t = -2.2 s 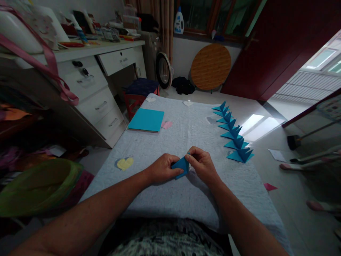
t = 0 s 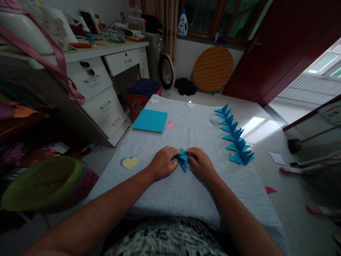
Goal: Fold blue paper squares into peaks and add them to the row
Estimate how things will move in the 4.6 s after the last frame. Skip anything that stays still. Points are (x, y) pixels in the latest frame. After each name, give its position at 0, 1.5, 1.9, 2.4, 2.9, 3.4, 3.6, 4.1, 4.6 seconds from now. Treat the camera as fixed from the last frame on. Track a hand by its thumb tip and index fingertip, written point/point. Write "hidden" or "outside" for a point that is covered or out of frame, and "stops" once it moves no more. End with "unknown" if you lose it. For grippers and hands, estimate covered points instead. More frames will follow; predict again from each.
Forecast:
partly folded blue origami paper: (183, 159) (181, 155) (182, 156) (182, 155) (179, 154) (178, 149) (182, 154) (181, 161) (179, 160)
left hand: (176, 161)/(183, 156) (176, 160)/(179, 158) (175, 162)/(175, 162) (175, 160)/(175, 161) (178, 151)/(178, 161) (179, 149)/(179, 147) (181, 155)/(180, 148) (177, 158)/(180, 149) (175, 163)/(182, 157)
right hand: (190, 157)/(184, 154) (185, 163)/(178, 155) (189, 162)/(182, 157) (190, 155)/(188, 156) (183, 160)/(180, 154) (190, 159)/(183, 150) (188, 160)/(181, 154) (187, 165)/(178, 158) (185, 161)/(179, 158)

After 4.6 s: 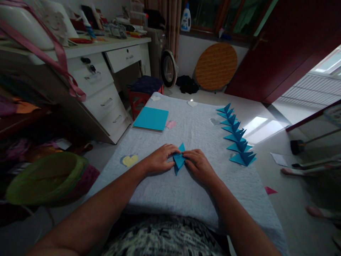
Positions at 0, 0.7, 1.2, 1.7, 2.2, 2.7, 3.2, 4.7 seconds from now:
partly folded blue origami paper: (179, 159) (181, 158) (181, 159) (181, 157) (180, 158) (180, 158) (179, 158) (188, 158)
left hand: (175, 162)/(182, 156) (177, 154)/(178, 155) (176, 155)/(178, 156) (175, 162)/(175, 164) (173, 162)/(173, 165) (171, 157)/(173, 160) (174, 156)/(177, 145) (184, 159)/(184, 148)
right hand: (186, 161)/(179, 158) (187, 155)/(185, 150) (187, 158)/(181, 160) (183, 165)/(176, 158) (187, 164)/(183, 161) (191, 159)/(187, 159) (187, 158)/(186, 157) (184, 161)/(202, 136)

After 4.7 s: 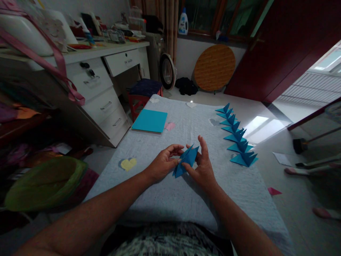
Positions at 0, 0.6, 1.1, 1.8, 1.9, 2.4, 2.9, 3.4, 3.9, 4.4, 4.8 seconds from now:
left hand: (183, 161)/(184, 149) (183, 166)/(184, 153) (184, 161)/(183, 155) (182, 163)/(184, 157) (182, 162)/(182, 161) (182, 163)/(181, 163) (183, 162)/(182, 163) (182, 163)/(182, 163) (182, 165)/(181, 165) stops
right hand: (183, 163)/(201, 137) (185, 159)/(203, 137) (184, 164)/(187, 161) (187, 165)/(182, 162) (187, 166)/(182, 162) (189, 165)/(183, 163) (188, 164)/(183, 162) (188, 164)/(183, 163) (188, 164)/(183, 162) (188, 165)/(183, 164) (188, 166)/(186, 163)

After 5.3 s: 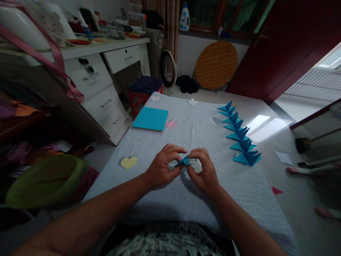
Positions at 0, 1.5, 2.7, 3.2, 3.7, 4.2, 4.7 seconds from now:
partly folded blue origami paper: (184, 161) (185, 167) (186, 170) (185, 171) (185, 172) stops
left hand: (182, 165)/(182, 166) (187, 166)/(184, 149) (192, 166)/(187, 168) (192, 165)/(188, 170) (191, 168)/(187, 170) (192, 168)/(189, 171) (192, 171)/(188, 173)
right hand: (191, 164)/(189, 159) (189, 161)/(188, 167) (191, 157)/(193, 166) (192, 156)/(194, 165) (194, 156)/(196, 166) (193, 155)/(194, 164) (201, 150)/(200, 156)

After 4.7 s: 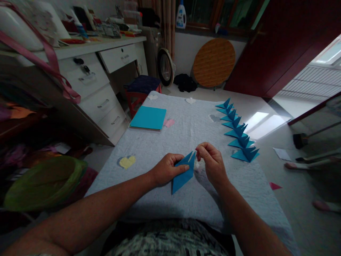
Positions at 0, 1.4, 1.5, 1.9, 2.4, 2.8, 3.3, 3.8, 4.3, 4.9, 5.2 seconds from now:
partly folded blue origami paper: (183, 171) (182, 171) (182, 171) (182, 167) (183, 155) stops
left hand: (191, 168)/(187, 171) (190, 165)/(182, 171) (190, 166)/(182, 172) (190, 163)/(185, 169) (183, 151)/(181, 149) (178, 151)/(180, 149) (178, 157)/(184, 156) (177, 161)/(183, 156) (179, 153)/(179, 154) (177, 151)/(176, 152) (177, 150)/(175, 152)
right hand: (199, 147)/(197, 153) (190, 154)/(193, 159) (191, 153)/(194, 158) (202, 146)/(200, 149) (187, 153)/(187, 155) (189, 153)/(189, 150) (188, 155)/(183, 156) (188, 160)/(182, 156) (187, 155)/(185, 154) (187, 151)/(186, 153) (186, 150)/(187, 153)

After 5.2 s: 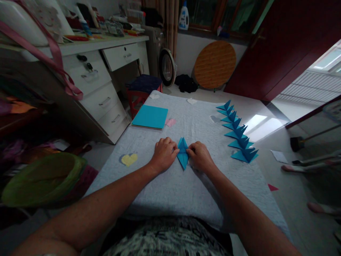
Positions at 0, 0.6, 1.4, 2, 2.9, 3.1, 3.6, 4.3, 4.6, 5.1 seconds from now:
partly folded blue origami paper: (183, 153) (183, 153) (182, 153) (183, 153) (182, 154) (182, 153) (182, 153) (182, 154) (179, 154) (178, 149)
left hand: (178, 149)/(176, 151) (178, 149)/(175, 151) (178, 149)/(179, 148) (184, 160)/(187, 154) (180, 161)/(182, 160) (179, 160)/(182, 157) (175, 159)/(176, 160) (179, 153)/(180, 154) (181, 146)/(180, 155) (179, 145)/(179, 150)
right hand: (187, 149)/(187, 153) (187, 147)/(188, 152) (187, 147)/(188, 152) (188, 147)/(188, 151) (190, 157)/(182, 155) (189, 157)/(182, 157) (193, 157)/(187, 158) (186, 153)/(186, 151) (186, 156)/(181, 149) (189, 158)/(183, 144)

